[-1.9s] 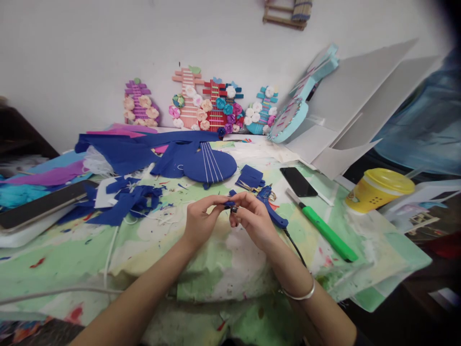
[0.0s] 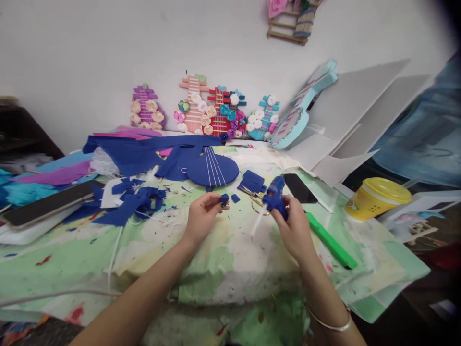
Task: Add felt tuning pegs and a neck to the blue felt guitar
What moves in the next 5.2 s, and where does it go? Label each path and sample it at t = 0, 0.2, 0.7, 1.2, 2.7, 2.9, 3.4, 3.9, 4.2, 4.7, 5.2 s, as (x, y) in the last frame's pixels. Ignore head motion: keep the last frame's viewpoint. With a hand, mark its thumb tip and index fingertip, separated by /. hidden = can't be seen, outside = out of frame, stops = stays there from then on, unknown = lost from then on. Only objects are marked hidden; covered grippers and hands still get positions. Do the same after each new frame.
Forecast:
blue hot glue gun: (274, 197) (280, 210) (261, 219) (259, 220) (259, 223) (260, 223) (260, 223) (257, 226) (263, 209) (263, 205) (268, 204)
right hand: (271, 209)/(273, 203) (272, 220)/(266, 222) (255, 229)/(254, 239) (253, 230)/(253, 242) (251, 233)/(259, 255) (253, 233)/(260, 254) (254, 234)/(260, 255) (249, 241)/(252, 241) (261, 220)/(262, 215) (267, 214)/(270, 206) (226, 205)/(224, 198)

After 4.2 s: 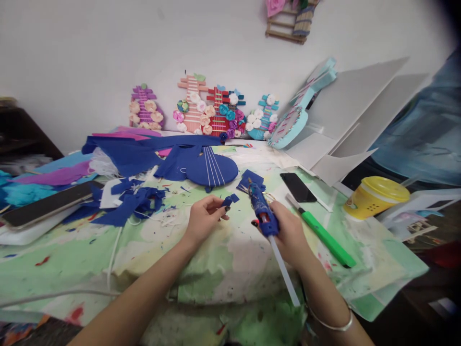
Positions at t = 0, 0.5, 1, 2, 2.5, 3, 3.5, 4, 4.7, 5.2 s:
left hand: (231, 207)/(227, 206) (225, 200)/(223, 196) (230, 205)/(231, 201) (233, 208)/(234, 206) (233, 208)/(233, 206) (234, 208)/(235, 206) (235, 210)/(234, 209) (232, 210)/(234, 209) stops
right hand: (260, 220)/(261, 215) (266, 213)/(270, 206) (225, 204)/(223, 198) (231, 206)/(228, 196) (232, 208)/(228, 196) (236, 206)/(245, 181) (234, 207)/(255, 178) (237, 203)/(234, 203) (238, 205)/(237, 204) (236, 207)/(236, 205)

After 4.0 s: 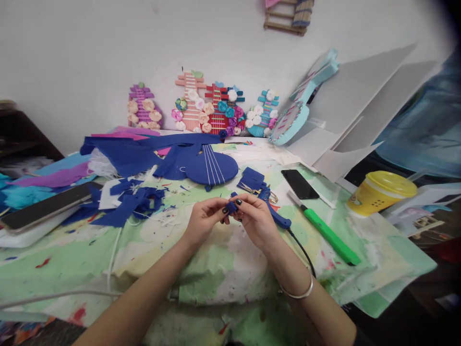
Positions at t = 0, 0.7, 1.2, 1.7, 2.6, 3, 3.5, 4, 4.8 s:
small blue felt tuning peg: (230, 208) (231, 208) (230, 209) (207, 195) (205, 198) (204, 197) (213, 192) (237, 209) (272, 178)
left hand: (232, 209)/(234, 207) (230, 210)/(233, 208) (229, 209)/(232, 207) (211, 199)/(207, 206) (210, 199)/(206, 206) (207, 196)/(204, 201) (212, 189)/(211, 195) (239, 196)/(227, 213) (208, 186)/(202, 192)
right hand: (237, 202)/(234, 202) (238, 204)/(237, 202) (235, 205)/(236, 203) (261, 192)/(261, 188) (258, 194)/(258, 190) (254, 195)/(254, 190) (238, 200)/(235, 192) (235, 211)/(231, 206) (281, 170)/(278, 172)

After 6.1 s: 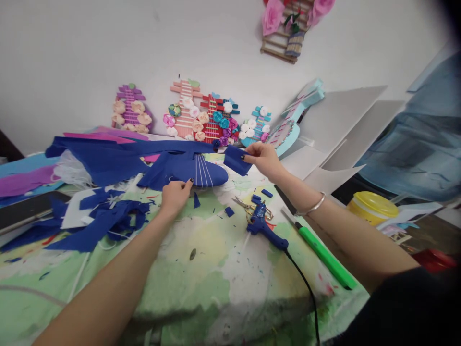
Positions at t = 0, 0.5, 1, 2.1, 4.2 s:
creased blue felt strip: (237, 160) (219, 255) (225, 263) (225, 264) (230, 208)
small white foam piece: hidden hidden (285, 212) (278, 217) (266, 242)
left hand: (192, 180)/(191, 191) (197, 185)/(195, 194) (203, 193)/(202, 196) (209, 238)/(212, 236) (228, 194)/(226, 191)
right hand: (242, 160)/(243, 158) (237, 269)/(224, 263) (290, 220)/(283, 218) (283, 232)/(283, 223) (266, 251)/(264, 236)

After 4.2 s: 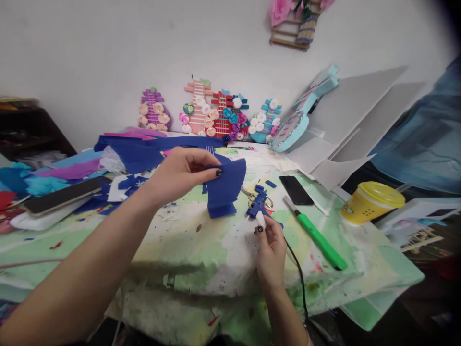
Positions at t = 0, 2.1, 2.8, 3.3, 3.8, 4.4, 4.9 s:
creased blue felt strip: (225, 186) hidden (224, 251) (226, 244) (232, 239) (225, 248) (225, 248)
small white foam piece: (261, 221) (242, 220) (215, 212) (216, 206) (213, 205) (221, 219) (222, 210)
right hand: (260, 228)/(260, 216) (246, 224)/(242, 216) (223, 214)/(215, 214) (223, 206)/(215, 207) (220, 203)/(210, 203) (230, 225)/(220, 215) (242, 220)/(243, 205)

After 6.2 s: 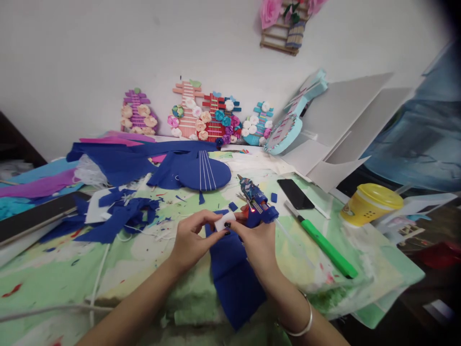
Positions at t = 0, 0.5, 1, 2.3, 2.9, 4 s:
blue hot glue gun: (257, 200) (270, 197) (270, 199) (242, 231) (244, 231) (246, 233)
small white foam piece: (225, 222) (214, 211) (215, 209) (214, 212) stops
left hand: (225, 231)/(222, 221) (218, 218)/(219, 213) (215, 216)/(216, 212) (220, 219)/(213, 218) stops
right hand: (230, 219)/(239, 210) (245, 207)/(249, 205) (244, 210)/(251, 207) (234, 243)/(239, 251) (236, 242)/(239, 250) (238, 244)/(241, 252)

